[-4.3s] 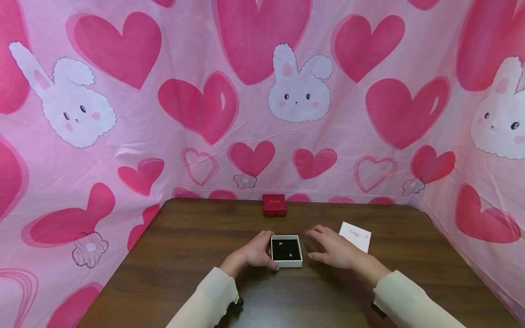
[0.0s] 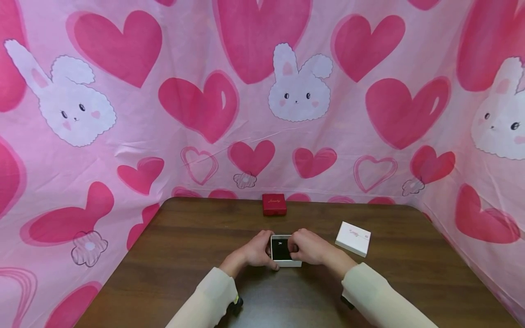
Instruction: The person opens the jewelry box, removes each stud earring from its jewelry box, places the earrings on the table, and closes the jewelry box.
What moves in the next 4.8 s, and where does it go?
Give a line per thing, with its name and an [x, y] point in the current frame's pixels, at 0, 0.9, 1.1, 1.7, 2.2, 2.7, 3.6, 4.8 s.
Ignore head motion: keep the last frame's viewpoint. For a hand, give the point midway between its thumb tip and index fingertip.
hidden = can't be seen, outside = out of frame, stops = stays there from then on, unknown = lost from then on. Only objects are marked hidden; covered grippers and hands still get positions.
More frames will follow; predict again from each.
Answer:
right hand: [291, 258] [290, 257] [291, 256] [291, 256] [292, 255] [294, 254] [298, 252] [307, 252]

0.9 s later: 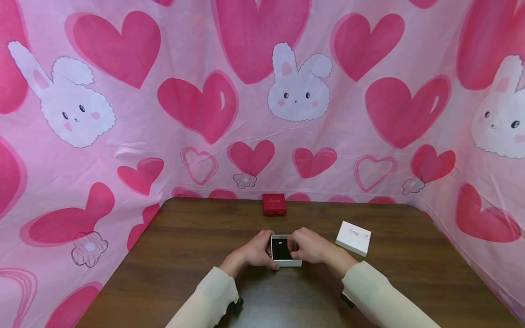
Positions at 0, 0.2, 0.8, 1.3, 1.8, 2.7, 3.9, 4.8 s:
right hand: [291, 257] [291, 256] [291, 256] [292, 255] [294, 254] [298, 251] [307, 252] [313, 258]

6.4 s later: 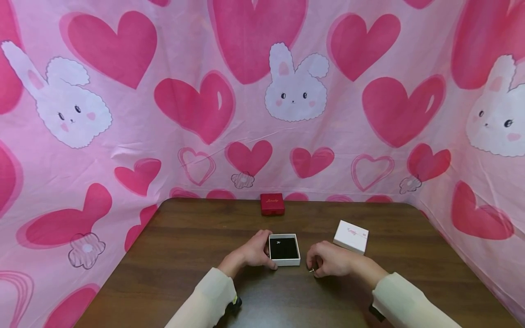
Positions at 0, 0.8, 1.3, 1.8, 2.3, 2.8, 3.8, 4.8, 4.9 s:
right hand: [313, 275] [311, 257] [302, 241] [295, 238] [289, 237] [286, 239] [281, 245] stops

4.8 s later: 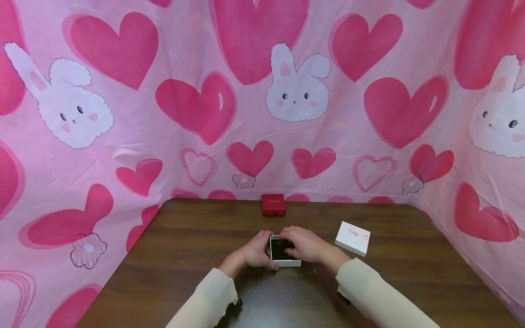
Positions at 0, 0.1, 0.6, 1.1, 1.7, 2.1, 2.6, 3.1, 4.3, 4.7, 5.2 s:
right hand: [280, 249] [280, 249] [279, 251] [279, 251] [279, 250] [279, 250] [280, 251] [283, 251] [288, 252] stops

